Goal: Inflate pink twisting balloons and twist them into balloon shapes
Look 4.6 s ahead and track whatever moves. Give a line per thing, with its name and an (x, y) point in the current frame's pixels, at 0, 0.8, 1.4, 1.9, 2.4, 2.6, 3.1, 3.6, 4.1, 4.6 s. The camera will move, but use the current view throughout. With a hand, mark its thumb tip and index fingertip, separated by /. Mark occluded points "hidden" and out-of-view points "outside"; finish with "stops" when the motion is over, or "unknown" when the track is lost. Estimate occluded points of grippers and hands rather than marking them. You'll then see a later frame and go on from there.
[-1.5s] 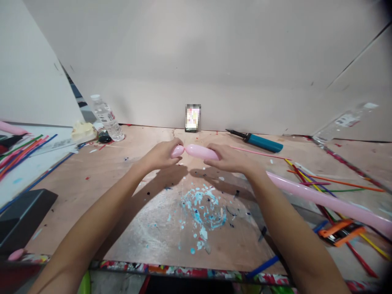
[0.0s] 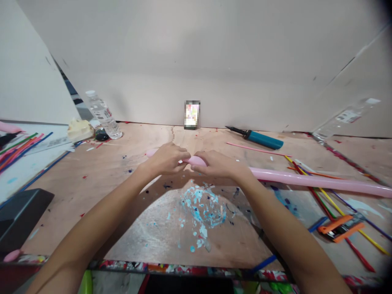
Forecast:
long pink twisting balloon: (258, 174) (250, 164) (242, 162) (231, 155) (223, 160) (206, 154) (189, 163) (156, 149) (118, 162) (114, 169)
left hand: (187, 164)/(186, 162) (184, 162)/(178, 160) (187, 171)/(186, 158) (186, 166)/(185, 157) (185, 165)/(185, 158) (177, 160)/(172, 153) (193, 168)/(187, 159) (157, 153)/(153, 150) (185, 166)/(179, 161) (194, 171)/(188, 165)
right hand: (193, 167)/(196, 164) (198, 167)/(202, 159) (200, 164)/(199, 162) (206, 160)/(206, 156) (200, 164)/(199, 160) (212, 157)/(211, 153) (200, 161)/(198, 155) (221, 152)/(221, 150) (208, 162)/(206, 158) (195, 169)/(195, 164)

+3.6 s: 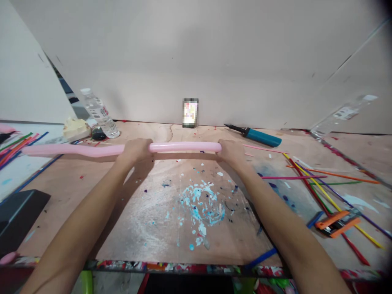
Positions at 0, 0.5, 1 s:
long pink twisting balloon: (153, 148) (115, 162) (111, 169)
left hand: (155, 153)/(151, 149) (183, 165)/(177, 160) (192, 170)/(186, 163)
right hand: (219, 150)/(219, 148) (206, 161)/(205, 156) (193, 167)/(194, 163)

